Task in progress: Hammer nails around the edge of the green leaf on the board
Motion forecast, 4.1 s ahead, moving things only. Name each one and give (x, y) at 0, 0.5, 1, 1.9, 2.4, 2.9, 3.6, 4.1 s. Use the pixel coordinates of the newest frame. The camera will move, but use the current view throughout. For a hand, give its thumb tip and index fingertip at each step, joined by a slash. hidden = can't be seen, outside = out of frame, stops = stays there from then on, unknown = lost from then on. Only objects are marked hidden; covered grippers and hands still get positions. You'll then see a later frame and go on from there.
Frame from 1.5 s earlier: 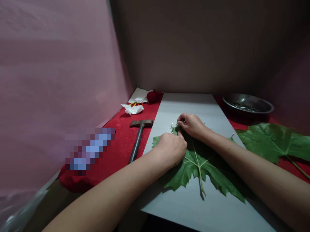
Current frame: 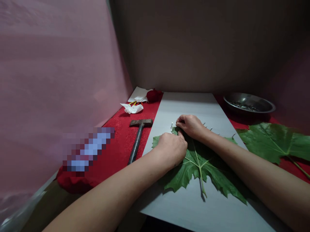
dark-handled metal hammer: (139, 135) (139, 135) (139, 135) (127, 134) (166, 120) (168, 123) stops

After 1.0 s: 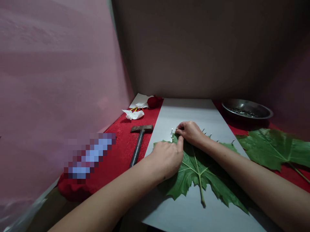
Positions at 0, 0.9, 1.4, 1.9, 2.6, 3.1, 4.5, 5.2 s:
dark-handled metal hammer: (139, 140) (128, 141) (166, 126) (168, 129) (169, 129) (171, 129) (157, 122) (159, 127)
right hand: (177, 131)/(176, 131) (177, 131)/(176, 132) (177, 131)/(175, 132) (178, 131)/(175, 132) (178, 131)/(176, 131) (179, 131)/(176, 132) (180, 130)/(178, 134) (178, 141)/(175, 136)

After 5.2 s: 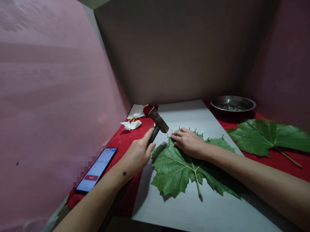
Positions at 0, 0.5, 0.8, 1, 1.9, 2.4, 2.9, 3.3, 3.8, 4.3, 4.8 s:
dark-handled metal hammer: (154, 133) (164, 130) (160, 122) (165, 131) (164, 128) (153, 134) (148, 144) (150, 142) (161, 132) (163, 134) (162, 136)
left hand: (155, 142)/(154, 128) (162, 141)/(164, 124) (162, 135)/(161, 118) (162, 140)/(164, 125) (162, 138)/(163, 121) (154, 143)/(151, 128) (148, 153)/(147, 138) (149, 153)/(149, 137) (159, 145)/(159, 126) (157, 144)/(161, 126) (156, 145)/(159, 128)
right hand: (174, 143)/(171, 140) (174, 143)/(171, 138) (174, 142)/(171, 139) (174, 142)/(171, 139) (174, 143)/(171, 139) (177, 139)/(177, 143) (176, 142)/(172, 146) (177, 145)/(167, 142) stops

